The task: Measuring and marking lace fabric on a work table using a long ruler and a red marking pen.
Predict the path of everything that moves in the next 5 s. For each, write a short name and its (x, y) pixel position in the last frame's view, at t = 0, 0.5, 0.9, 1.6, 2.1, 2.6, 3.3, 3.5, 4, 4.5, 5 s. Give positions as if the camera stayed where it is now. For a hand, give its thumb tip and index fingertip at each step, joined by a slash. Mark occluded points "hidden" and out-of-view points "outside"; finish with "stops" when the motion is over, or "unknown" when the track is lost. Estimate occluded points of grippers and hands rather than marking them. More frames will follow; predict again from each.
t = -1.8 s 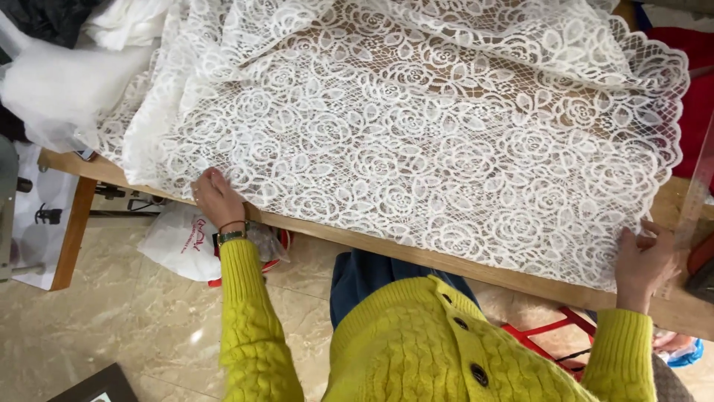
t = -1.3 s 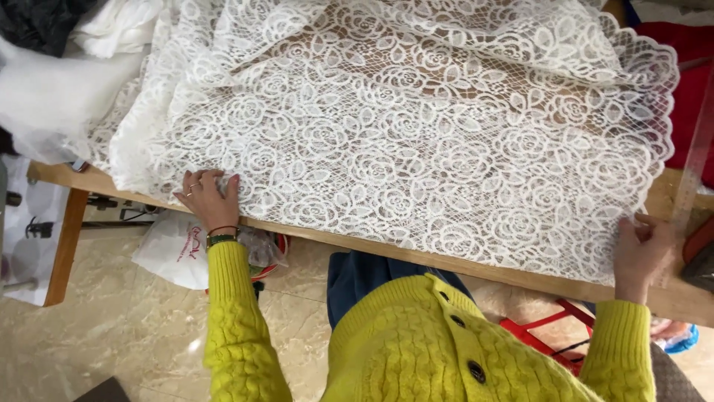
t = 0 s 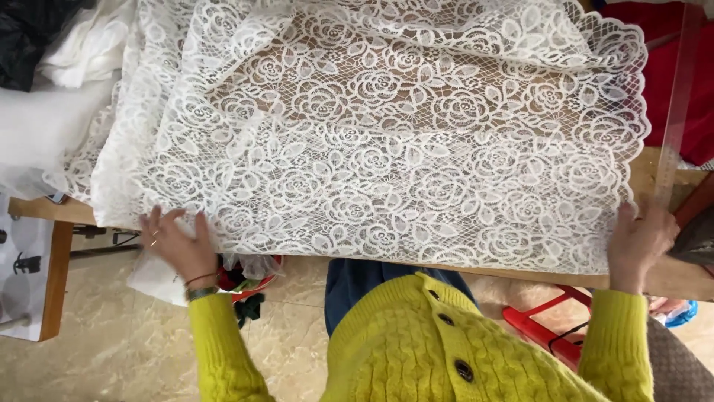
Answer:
white lace fabric: (363, 134) (369, 107) (369, 95) (364, 104) (366, 108) (376, 105) stops
long clear ruler: (675, 117) (675, 117) (675, 117) (675, 117) (675, 117) (675, 117) (566, 175) (496, 231) (515, 219) (510, 224) (505, 224)
left hand: (200, 212)/(187, 212) (280, 136)/(242, 102) (275, 113)/(237, 83) (259, 178)/(226, 153) (260, 172)/(227, 154) (465, 237)/(466, 199) (463, 236)/(465, 202) (464, 234)/(464, 200) (493, 214)/(500, 179) (492, 217)/(503, 183) (490, 217)/(503, 185)
right hand: (629, 204)/(639, 198) (517, 154)/(541, 130) (523, 136)/(545, 112) (481, 184)/(497, 156) (573, 193)/(599, 173) (608, 183)/(643, 158) (547, 288)/(551, 292) (491, 338)/(494, 340) (482, 292)/(502, 274) (493, 297)/(501, 295) (491, 298)/(497, 296)

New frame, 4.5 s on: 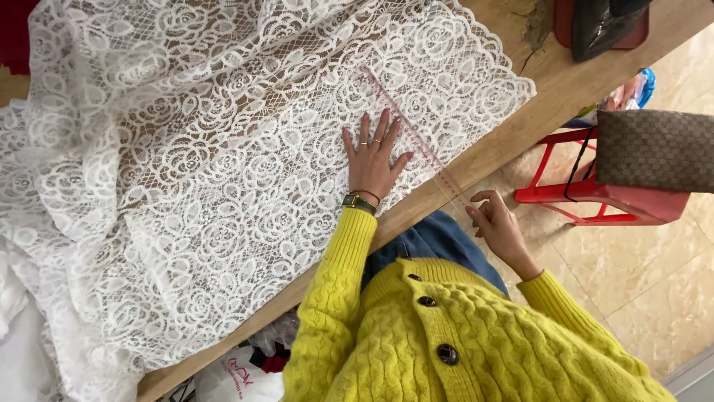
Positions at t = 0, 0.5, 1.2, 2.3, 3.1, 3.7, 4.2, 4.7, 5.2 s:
white lace fabric: (234, 140) (234, 140) (234, 140) (234, 140) (234, 140) (234, 140) (253, 143) (254, 136) (258, 135)
long clear ruler: (421, 148) (421, 150) (422, 149) (424, 147) outside outside outside stops
left hand: (411, 150)/(398, 116) (410, 151)/(399, 118) (409, 151)/(400, 117) (411, 150)/(400, 119) (410, 150)/(394, 117) (310, 141)/(308, 133) (233, 168)/(231, 168) (225, 153)/(225, 152) (234, 145)/(232, 142)
right hand: (468, 210)/(474, 203) (467, 211)/(471, 206) (469, 213)/(474, 205) (471, 210)/(474, 206) (520, 92)/(540, 68) outside (470, 64)/(481, 54) (478, 70)/(490, 66) (494, 57)/(502, 59)

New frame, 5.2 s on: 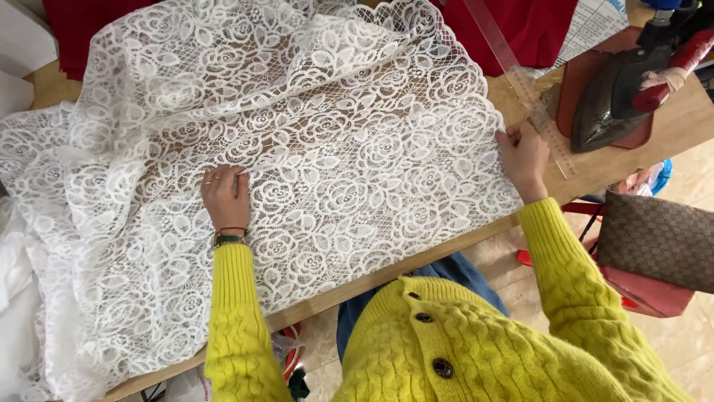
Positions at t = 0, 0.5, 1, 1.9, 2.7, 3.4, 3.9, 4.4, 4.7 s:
white lace fabric: (266, 173) (267, 170) (267, 162) (254, 204) (257, 195) (264, 205) (258, 192) (261, 185) (249, 193)
long clear ruler: (519, 80) (519, 80) (519, 80) (519, 80) (519, 80) (519, 80) (519, 80) (519, 80) (506, 57)
left hand: (245, 173)/(244, 171) (250, 176)/(246, 171) (315, 212)/(297, 189) (199, 269)/(170, 264) (144, 329)/(137, 334) (136, 341)/(137, 345) (305, 241)/(269, 205) (312, 214)/(287, 195) (331, 225)/(295, 191)
right hand: (498, 133)/(506, 136) (495, 131)/(505, 132) (430, 188)/(431, 158) (457, 167)/(461, 137) (446, 173)/(452, 140) (455, 168)/(457, 139) (429, 174)/(433, 141) (468, 160)/(473, 131) (502, 101)/(517, 70)

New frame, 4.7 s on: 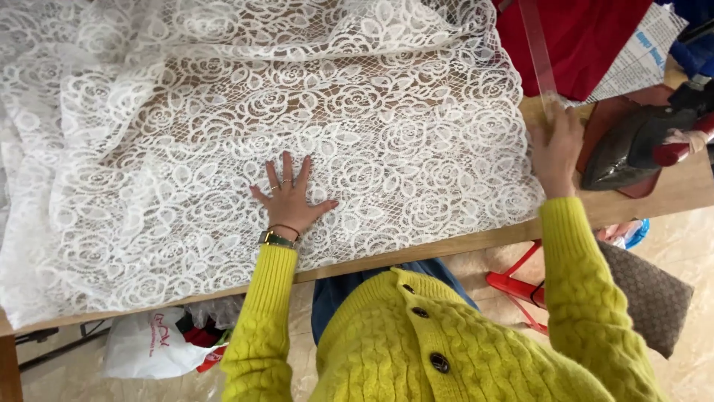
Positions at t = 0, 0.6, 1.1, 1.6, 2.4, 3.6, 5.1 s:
long clear ruler: (546, 84) (391, 178) (392, 210) (419, 216) (436, 202) (397, 180) (397, 180)
left hand: (336, 202)/(307, 159) (364, 213)/(352, 184) (404, 244)/(405, 237) (393, 199)/(397, 192) (249, 87)/(243, 82) (330, 104)/(324, 104) (271, 34)/(246, 11)
right hand: (530, 125)/(554, 99) (431, 266)/(444, 254) (418, 285)/(415, 279) (431, 287)/(429, 282) (408, 197)/(406, 187) (409, 90)/(415, 89) (395, 1)/outside

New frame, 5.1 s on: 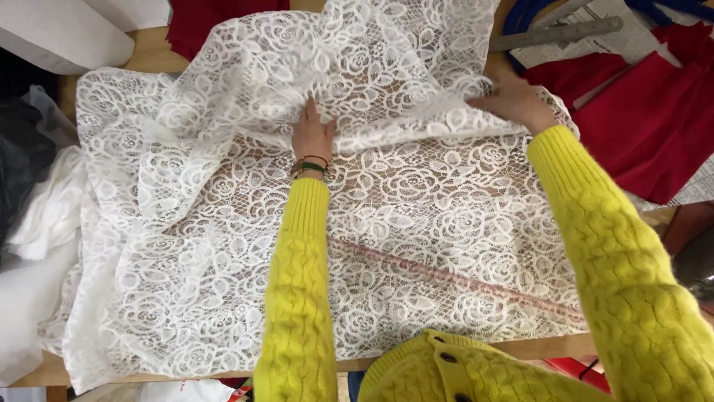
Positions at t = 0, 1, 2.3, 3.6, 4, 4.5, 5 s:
white lace fabric: (324, 201) (332, 195) (345, 183) stops
long clear ruler: (457, 281) (457, 281) (467, 295) (396, 292) (399, 262) stops
left hand: (335, 119)/(313, 97) (344, 114)/(311, 79) (384, 259)/(361, 226) (373, 300)/(354, 268) (324, 332)/(302, 303) (310, 337)/(295, 309) (311, 337)/(296, 309)
right hand: (464, 102)/(496, 74) (563, 64)/(602, 44) (478, 304)/(488, 284) (443, 333)/(453, 303) (445, 308)/(457, 287) stops

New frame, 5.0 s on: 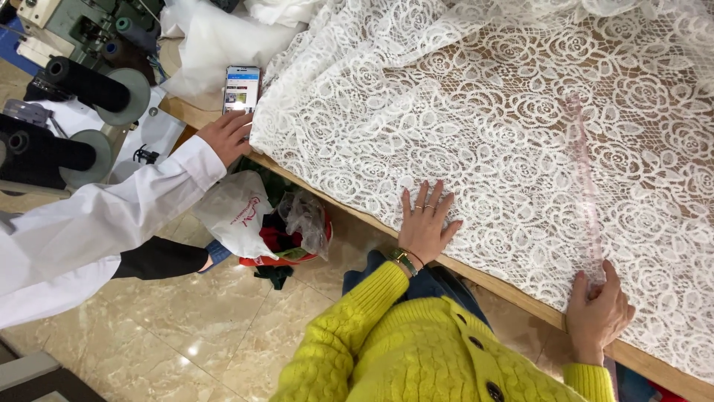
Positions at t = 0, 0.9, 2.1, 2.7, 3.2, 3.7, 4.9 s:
long clear ruler: (588, 201) (584, 201) (584, 198) (599, 186) (557, 172) (561, 176) (565, 141)
left hand: (461, 221)/(452, 195) (459, 221)/(451, 194) (460, 219)/(453, 193) (452, 217)/(449, 193) (428, 229)/(440, 218) (425, 211)/(438, 205) (268, 99)/(222, 87)
right hand: (583, 275)/(604, 266) (582, 270)/(606, 263) (583, 272)/(607, 261) (578, 269)/(606, 261) (536, 251)/(560, 247) (539, 255)/(566, 247) (556, 214)/(578, 207)

